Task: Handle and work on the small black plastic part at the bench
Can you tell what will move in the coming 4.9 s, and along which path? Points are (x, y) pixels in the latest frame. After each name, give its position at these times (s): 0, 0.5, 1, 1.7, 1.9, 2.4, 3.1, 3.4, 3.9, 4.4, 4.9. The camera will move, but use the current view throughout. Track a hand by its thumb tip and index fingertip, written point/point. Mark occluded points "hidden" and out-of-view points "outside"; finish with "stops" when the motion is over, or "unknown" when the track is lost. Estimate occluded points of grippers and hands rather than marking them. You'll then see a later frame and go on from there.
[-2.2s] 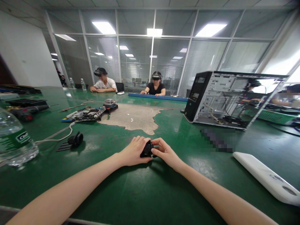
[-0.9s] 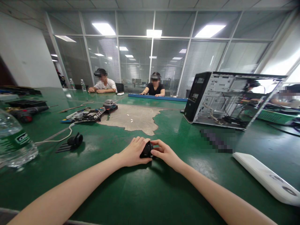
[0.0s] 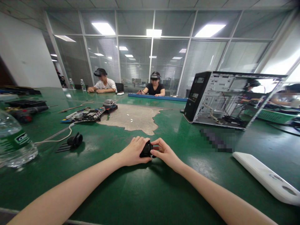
left hand: (151, 159)/(151, 142) (151, 160)/(151, 142) (151, 160)/(151, 142) (149, 152)/(151, 142) stops

